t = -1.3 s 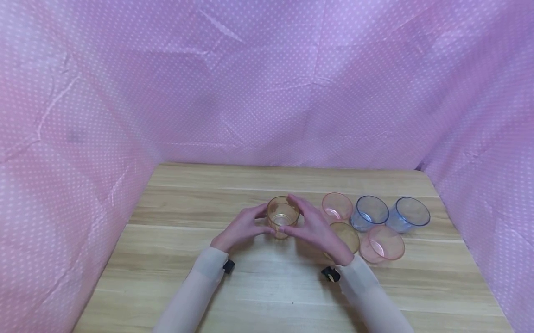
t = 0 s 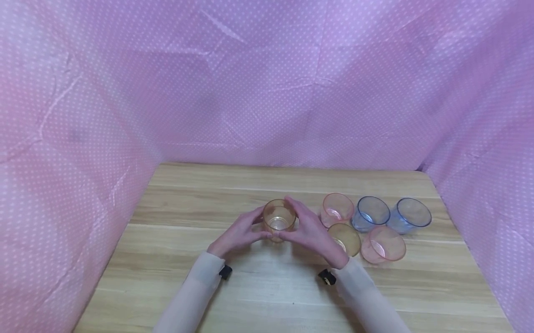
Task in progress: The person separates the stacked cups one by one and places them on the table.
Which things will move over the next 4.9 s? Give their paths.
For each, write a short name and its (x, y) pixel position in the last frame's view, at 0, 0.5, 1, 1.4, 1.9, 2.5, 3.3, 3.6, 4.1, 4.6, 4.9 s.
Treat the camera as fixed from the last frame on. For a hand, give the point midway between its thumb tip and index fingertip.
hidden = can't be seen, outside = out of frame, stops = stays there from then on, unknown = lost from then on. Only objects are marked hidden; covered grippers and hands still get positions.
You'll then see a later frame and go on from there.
yellow translucent plastic cup: (279, 217) (278, 217) (283, 215) (292, 211) (308, 213) (332, 213) (366, 216) (381, 217) (401, 219) (416, 221) (425, 223)
right hand: (279, 217) (278, 217) (283, 216) (292, 212) (309, 214) (334, 216) (371, 220) (387, 222) (410, 224) (424, 228) (435, 230)

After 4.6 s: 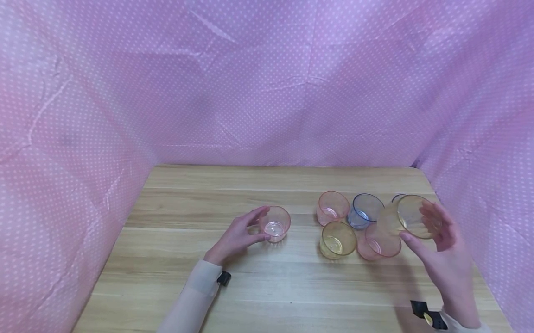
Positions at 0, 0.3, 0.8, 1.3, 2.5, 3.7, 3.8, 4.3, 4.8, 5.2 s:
yellow translucent plastic cup: (410, 217) (419, 219) (434, 225) (443, 231) (431, 240) (426, 243) stops
right hand: (419, 224) (429, 226) (445, 231) (455, 237) (440, 243) (439, 245) (442, 244) (446, 232) (413, 218) (371, 218)

